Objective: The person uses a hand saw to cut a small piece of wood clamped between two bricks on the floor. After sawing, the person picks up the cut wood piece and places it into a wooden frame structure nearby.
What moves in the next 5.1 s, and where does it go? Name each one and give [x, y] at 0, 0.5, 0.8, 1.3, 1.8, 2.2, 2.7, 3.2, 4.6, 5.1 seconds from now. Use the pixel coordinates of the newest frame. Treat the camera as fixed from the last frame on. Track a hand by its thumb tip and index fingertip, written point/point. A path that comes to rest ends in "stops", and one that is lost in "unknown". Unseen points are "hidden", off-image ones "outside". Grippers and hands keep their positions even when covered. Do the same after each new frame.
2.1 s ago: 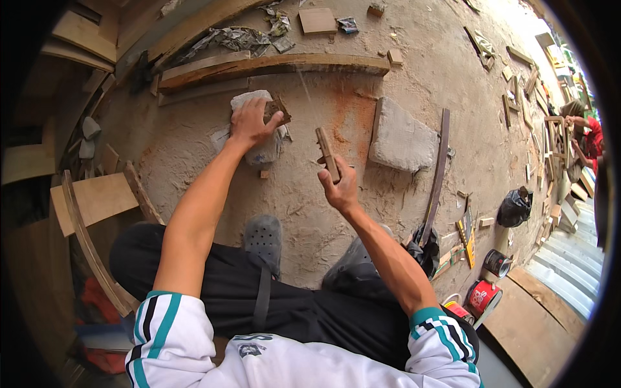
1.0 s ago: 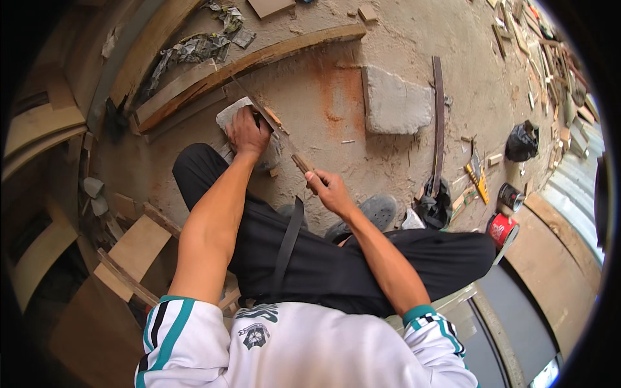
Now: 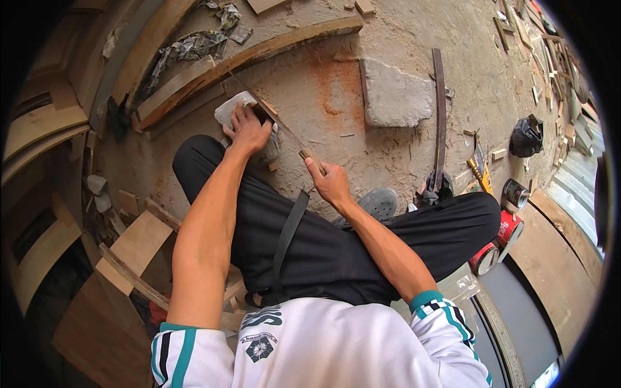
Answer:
hand saw with wooden handle: [279, 123] [285, 128] [288, 133] [281, 124] [287, 129] [295, 122] [332, 107] [306, 68] hidden hidden
short dark wood block: [261, 114] [263, 113] [263, 114] [262, 114] [261, 112] [261, 113] [265, 108] [277, 103] [220, 142] [209, 193]
left hand: [269, 119]/[244, 105] [271, 120]/[247, 106] [270, 120]/[247, 106] [270, 120]/[245, 106] [269, 120]/[244, 106] [271, 118]/[246, 106] [282, 109]/[252, 99] [264, 87]/[260, 91] [227, 153]/[234, 169] [217, 202]/[239, 196]
right hand: [307, 160]/[315, 173] [306, 154]/[317, 171] [306, 155]/[318, 173] [301, 151]/[309, 164] [304, 151]/[315, 169] [319, 152]/[328, 169] [370, 138]/[386, 155] [344, 62]/[388, 67] [209, 123]/[211, 107] [202, 202]/[185, 209]

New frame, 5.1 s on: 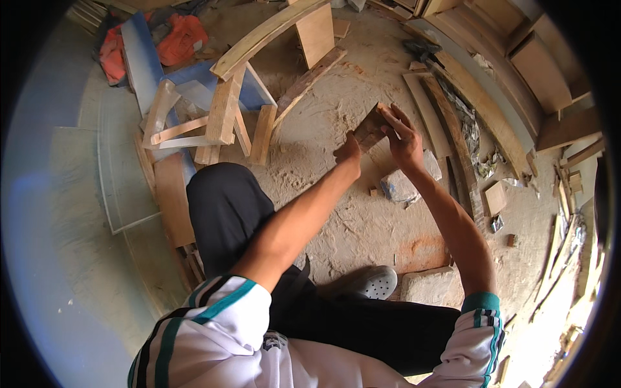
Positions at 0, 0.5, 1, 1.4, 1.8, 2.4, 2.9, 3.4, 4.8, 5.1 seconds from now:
short dark wood block: [371, 128] [321, 111] [301, 108] [278, 104] [262, 105] [235, 111] [233, 115] [236, 119] [249, 128] [252, 129]
left hand: [348, 130]/[338, 150] [337, 146]/[348, 167] [304, 134]/[311, 153] [278, 144]/[279, 151] [203, 147]/[213, 149] [209, 121]/[219, 127] [212, 121]/[218, 127] [215, 118]/[218, 124] [203, 125]/[195, 134] [239, 130]/[205, 109]
right hand: [383, 126]/[382, 107] [328, 121]/[348, 95] [303, 127]/[322, 103] [278, 129]/[282, 98] [260, 138]/[265, 107] [251, 144]/[254, 105] [247, 145]/[248, 110] [244, 148]/[242, 113] [255, 164]/[260, 137] [258, 163]/[259, 135]

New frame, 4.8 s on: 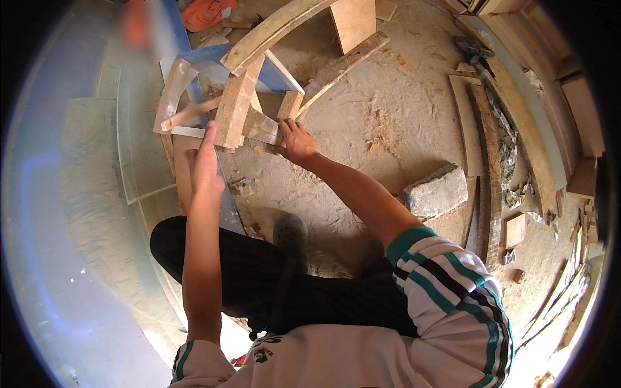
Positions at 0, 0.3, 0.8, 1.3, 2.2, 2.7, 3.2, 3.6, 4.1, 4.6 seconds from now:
short dark wood block: [260, 127] [264, 128] [260, 127] [257, 127] [251, 118] [251, 118] [251, 118] [251, 118] [251, 118] [243, 117]
wooden frame with curved rails: [244, 80] [244, 80] [244, 80] [244, 80] [251, 78] [247, 73] [244, 72] [232, 73] stops
left hand: [212, 118]/[206, 121] [253, 121]/[218, 96] [249, 126]/[217, 97] [248, 127]/[219, 102] [251, 124]/[224, 103] [248, 118]/[223, 97] [243, 112]/[220, 88] stops
right hand: [272, 150]/[281, 121] [276, 149]/[280, 119] [279, 150]/[283, 122] [281, 145]/[283, 121] [309, 93]/[316, 99] [310, 91]/[314, 97] [310, 91]/[315, 100] [292, 113]/[298, 123] [281, 114]/[282, 101] [256, 134]/[267, 104]

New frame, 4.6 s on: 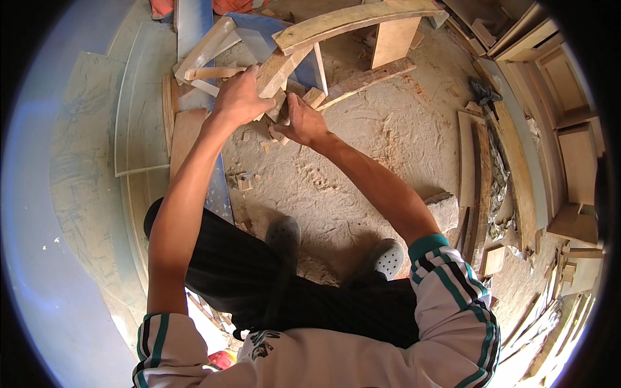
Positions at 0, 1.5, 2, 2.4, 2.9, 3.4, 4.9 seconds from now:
short dark wood block: [278, 107] [278, 109] [281, 107] [277, 107] [279, 106] [281, 111] [291, 91]
left hand: [271, 101]/[254, 71] [276, 95]/[256, 86] [284, 68]/[259, 86] [269, 59]/[254, 86] [269, 59]/[251, 86] [284, 92]/[251, 66] [275, 90]/[255, 72]
right hand: [273, 128]/[290, 101] [278, 130]/[293, 105] [287, 133]/[306, 100] [275, 130]/[290, 96] [279, 130]/[294, 107] [277, 135]/[296, 110] [288, 119]/[309, 94]

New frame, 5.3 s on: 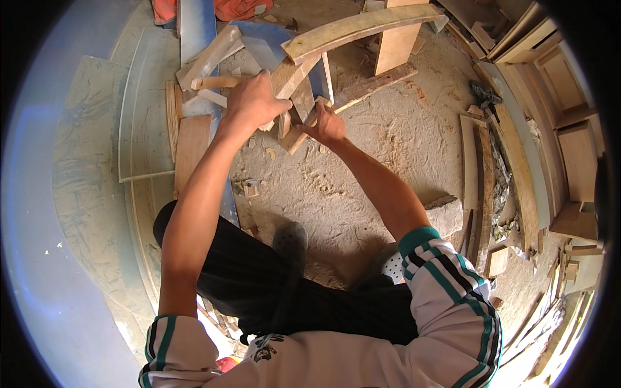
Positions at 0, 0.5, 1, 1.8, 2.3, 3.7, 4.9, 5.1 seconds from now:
left hand: [285, 104]/[266, 87] [292, 99]/[270, 78] [291, 100]/[270, 90] [290, 101]/[270, 93] [289, 103]/[273, 88] [285, 66]/[279, 75] [299, 87]/[289, 81] [301, 85]/[291, 81]
right hand: [298, 128]/[319, 102] [297, 131]/[315, 105] [296, 131]/[315, 103] [294, 132]/[312, 108] [298, 132]/[309, 108] [324, 118]/[335, 105] [321, 122]/[327, 108] [310, 104]/[318, 81]

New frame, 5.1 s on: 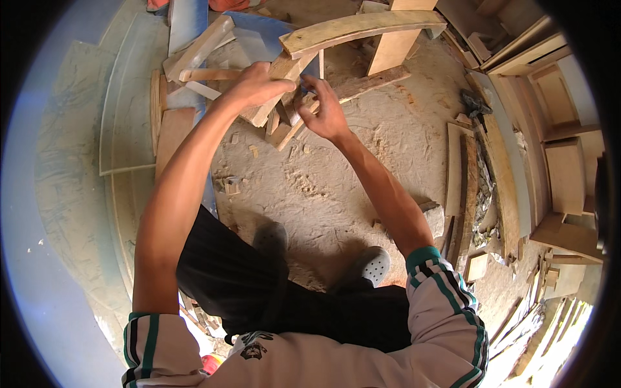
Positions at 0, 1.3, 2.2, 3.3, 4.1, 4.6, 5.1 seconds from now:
short dark wood block: [292, 105] [293, 99] [286, 92] [292, 101] stops
left hand: [291, 84]/[281, 79] [273, 52]/[251, 74] [272, 52]/[246, 77] [281, 88]/[258, 60] [278, 89]/[252, 53] [290, 87]/[262, 52] [218, 65]/[212, 66]
right hand: [298, 104]/[308, 81] [281, 108]/[300, 76] [279, 111]/[298, 77] [315, 147]/[320, 130] [298, 149]/[301, 132] [329, 149]/[334, 137] [348, 160]/[353, 147]

